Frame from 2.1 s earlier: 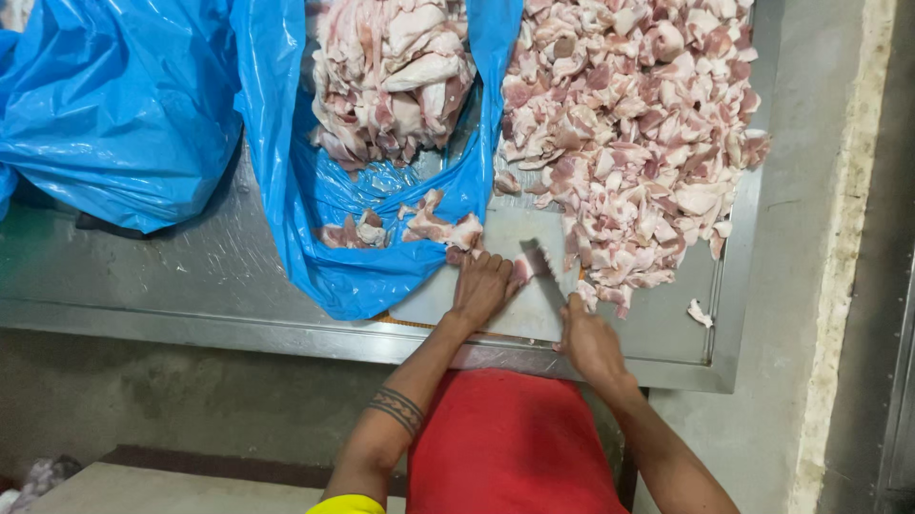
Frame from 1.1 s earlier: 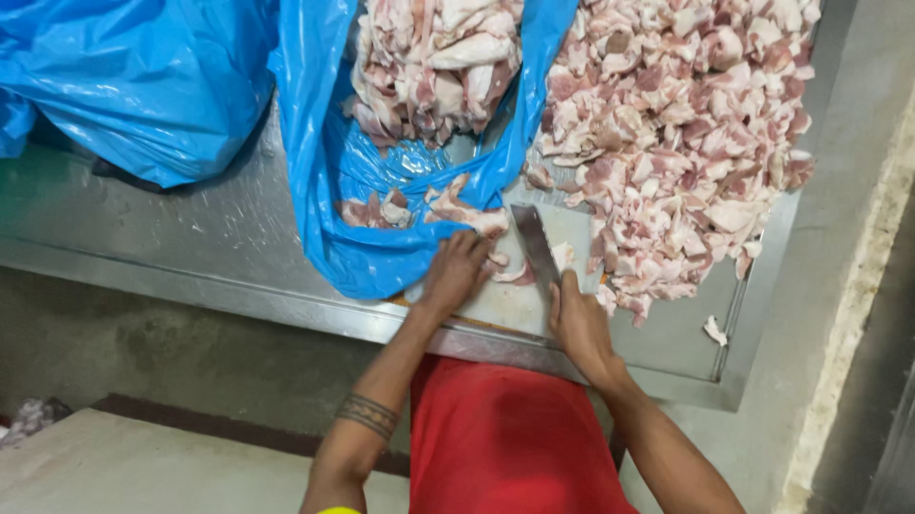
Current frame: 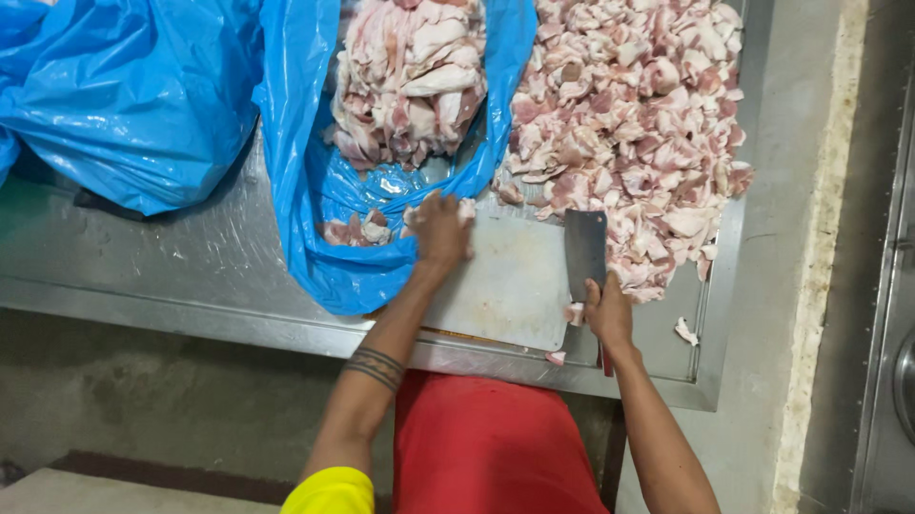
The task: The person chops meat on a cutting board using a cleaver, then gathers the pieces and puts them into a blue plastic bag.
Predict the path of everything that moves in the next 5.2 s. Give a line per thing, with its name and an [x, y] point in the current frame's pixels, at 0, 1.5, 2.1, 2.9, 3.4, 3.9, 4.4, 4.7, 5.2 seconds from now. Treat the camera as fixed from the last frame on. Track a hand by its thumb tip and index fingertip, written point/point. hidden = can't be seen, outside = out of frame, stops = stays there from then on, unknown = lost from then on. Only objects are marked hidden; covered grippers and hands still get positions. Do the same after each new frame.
steel cleaver: [586, 257] [516, 266] [503, 266] [567, 248] [562, 242] [575, 240] [569, 242] [572, 242] [572, 258]
fatty meat strip: [449, 213] [499, 292] [496, 299] hidden hidden hidden hidden hidden hidden
clump of meat scraps: [359, 230] [359, 230] [359, 230] [352, 242] [487, 256] hidden hidden hidden hidden
small pink meat strip: hidden hidden hidden hidden [363, 233] [363, 233] [363, 233] [345, 246] [518, 265]
left hand: [474, 224]/[456, 202] [494, 307]/[480, 286] [495, 304]/[491, 300] [364, 256]/[350, 235] [494, 257]/[495, 240] [389, 243]/[360, 220] [472, 189]/[474, 179] [383, 261]/[379, 254] [518, 290]/[506, 273]
right hand: [590, 282]/[601, 287] [541, 297]/[549, 295] [527, 287]/[532, 273] [573, 273]/[585, 271] [569, 267]/[584, 265] [581, 267]/[597, 255] [575, 270]/[588, 271] [577, 270]/[591, 270] [583, 285]/[594, 280]

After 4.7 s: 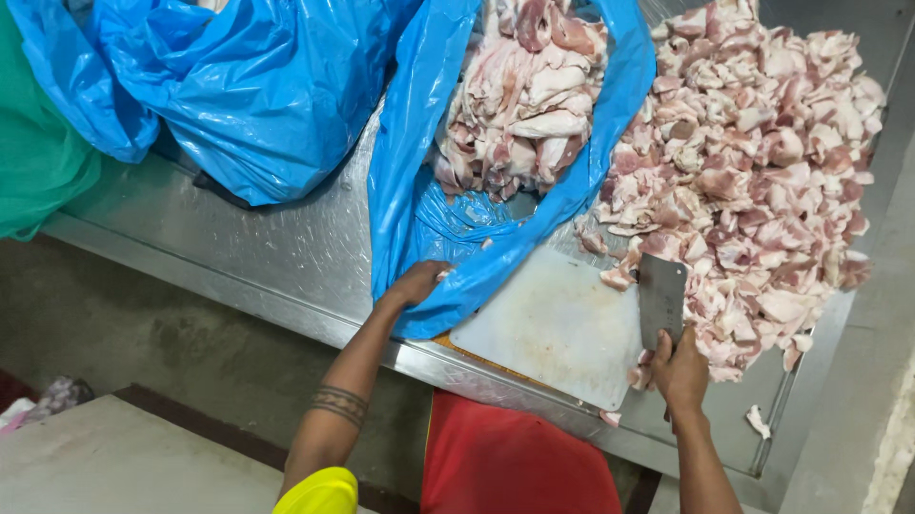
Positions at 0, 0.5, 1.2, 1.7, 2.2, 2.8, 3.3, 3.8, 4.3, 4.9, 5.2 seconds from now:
steel cleaver: [662, 303] [660, 321] [593, 291] [650, 315] [650, 320] [655, 297] [658, 305] [594, 365] [590, 322] [587, 325] [621, 336]
small pink meat strip: [442, 274] [618, 336] [586, 338] hidden hidden hidden hidden hidden hidden hidden hidden
pink and white meat chunk: hidden hidden hidden hidden hidden hidden [587, 310] [572, 356] [570, 358] [562, 355] [587, 342]
left hand: [461, 281]/[458, 272] [596, 343]/[585, 322] [586, 337]/[576, 327] [580, 81]/[564, 39] [589, 85]/[577, 64] [455, 222]/[461, 198] [576, 285]/[577, 291] [570, 364]/[560, 343] [563, 363]/[554, 346] [564, 351]/[561, 335] [579, 344]/[574, 329]
right hand: [661, 334]/[677, 337] [667, 354]/[678, 350] [602, 322]/[614, 319] [647, 343]/[662, 346] [647, 351]/[661, 357] [654, 332]/[669, 335] [661, 334]/[685, 322] [610, 410]/[617, 403] [603, 359]/[613, 360] [604, 354]/[615, 345] [639, 380]/[646, 374]

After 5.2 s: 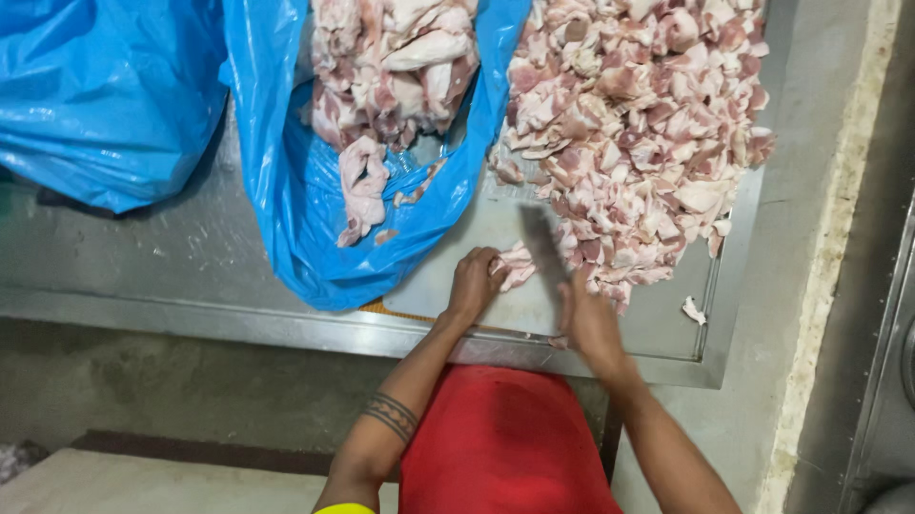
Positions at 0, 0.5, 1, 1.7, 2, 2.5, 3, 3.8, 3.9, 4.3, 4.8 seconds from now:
steel cleaver: [545, 251] [501, 209] [485, 265] [556, 224] [558, 227] [552, 260] [496, 206] [498, 240] [490, 222] [520, 277] [574, 192]
pink and white meat chunk: [513, 266] [504, 267] [493, 253] hidden hidden hidden hidden hidden hidden hidden hidden
long pale meat strip: [362, 187] [362, 187] [362, 187] [332, 161] [365, 187] [525, 253] [518, 291] [519, 290] [518, 294] [530, 264] [504, 274]
left hand: [506, 270]/[499, 256] [504, 270]/[501, 261] [481, 276]/[481, 274] [361, 158]/[335, 157] [378, 182]/[363, 172] [527, 283]/[510, 253] [503, 285]/[500, 282] [512, 284]/[505, 281] [499, 287]/[497, 282] [506, 289]/[495, 283] [467, 280]/[464, 285]
right hand: [568, 291]/[575, 283] [516, 245]/[527, 242] [502, 295]/[509, 294] [561, 256]/[580, 239] [566, 254]/[585, 231] [565, 302]/[577, 293] [512, 238]/[519, 234] [524, 287]/[525, 276] [523, 262]/[524, 253] [561, 319]/[556, 307] [582, 227]/[590, 221]

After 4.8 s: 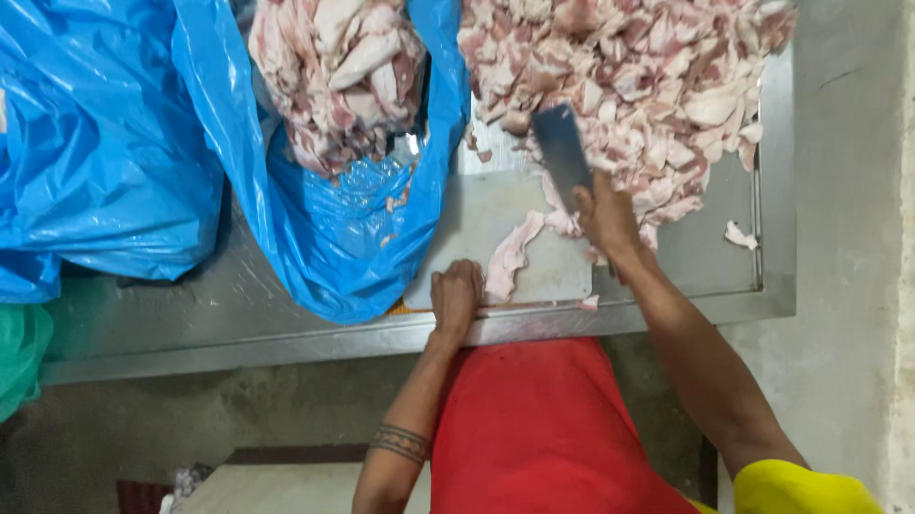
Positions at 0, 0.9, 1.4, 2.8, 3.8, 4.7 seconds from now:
steel cleaver: [565, 157] [508, 168] [489, 218] [526, 248] [527, 221] [548, 221]
long pale meat strip: [510, 258] [515, 260] [501, 249] [521, 288] [503, 263] [457, 278]
left hand: [478, 272]/[477, 276] [533, 281]/[505, 261] [501, 271]/[502, 270] [478, 264]/[481, 261] [513, 262]/[504, 257] [483, 288]/[461, 261]
right hand: [582, 192]/[590, 183] [530, 199]/[539, 189] [517, 256]/[523, 246] [554, 275]/[565, 254] [541, 248]/[555, 236] [561, 249]/[566, 233]

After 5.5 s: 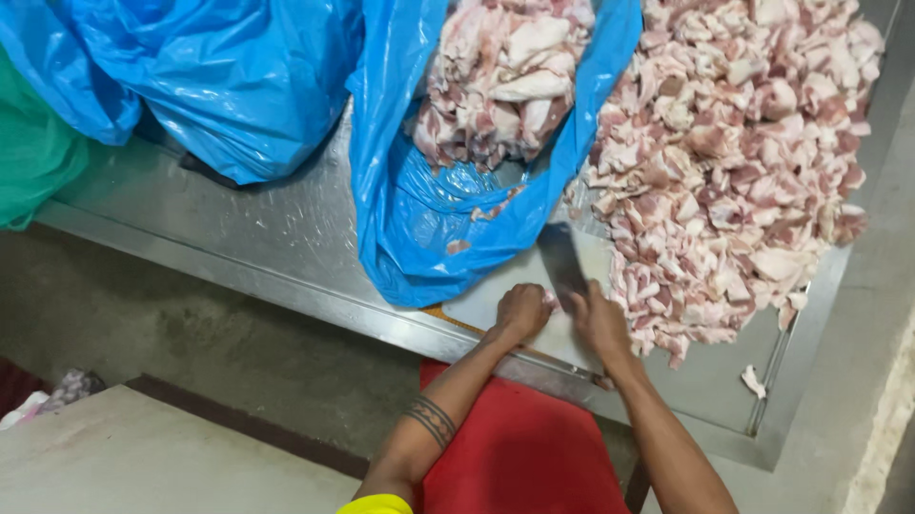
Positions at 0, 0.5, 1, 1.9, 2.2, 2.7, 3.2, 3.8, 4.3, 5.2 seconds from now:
steel cleaver: [562, 266] [743, 350] [738, 375] [722, 225] [585, 227] [599, 162] [636, 185] [618, 141] [611, 199] [635, 258]
open blue plastic bag of meat: [476, 147] [476, 147] [476, 147] [476, 147] [450, 90] [372, 71] [335, 55] [346, 104] [327, 104] [364, 124]
pile of chopped meat: [732, 164] [735, 156] [738, 152] [738, 95] stops
left hand: [556, 298]/[544, 300] [621, 371]/[657, 306] [674, 208]/[701, 165] [406, 145]/[372, 104] [386, 108]/[340, 113] [163, 132]/[181, 110] [24, 81]/[44, 64] [81, 133]/[28, 140] [438, 237]/[463, 210] [485, 117]/[457, 83]
right hand: [576, 295]/[584, 291] [728, 376]/[721, 380] [726, 397]/[716, 401] [710, 260]/[710, 271] [604, 249]/[612, 242] [607, 174]/[621, 175] [646, 206]/[657, 215] [630, 154]/[638, 169] [616, 220]/[617, 225] [642, 281]/[643, 285]

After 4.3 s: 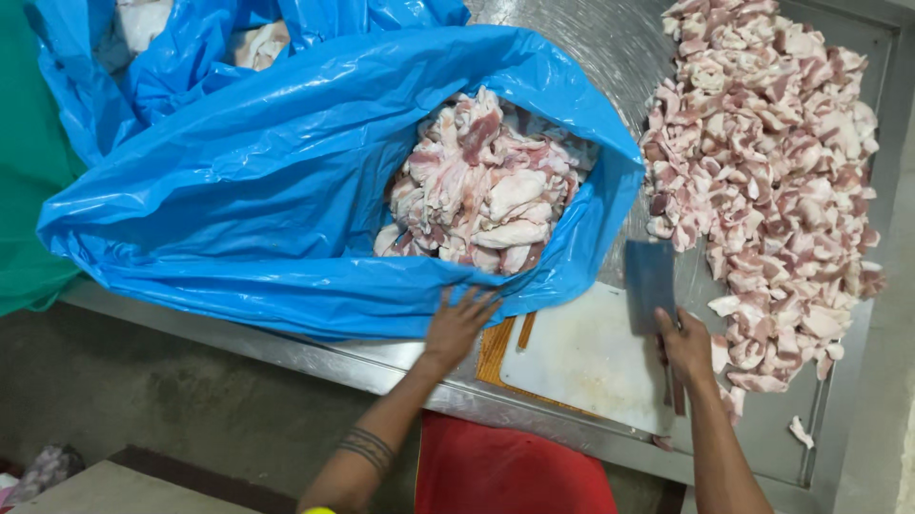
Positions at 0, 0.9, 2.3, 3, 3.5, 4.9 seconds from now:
steel cleaver: [650, 288] [676, 352] [694, 373] [600, 305] [648, 389] [621, 324]
open blue plastic bag of meat: [372, 193] [428, 242] stops
curved fatty meat strip: hidden [514, 207] [635, 362] [605, 382] [619, 382] [610, 386]
left hand: [474, 321]/[502, 296] [533, 212]/[506, 178] [624, 387]/[608, 343] [602, 378]/[601, 373] [620, 392]/[607, 374] [609, 386]/[611, 378]
right hand: [657, 312]/[655, 314] [684, 377]/[684, 379] [708, 410]/[711, 401] [617, 348]/[624, 347] [668, 436]/[676, 433] [629, 358]/[642, 360]

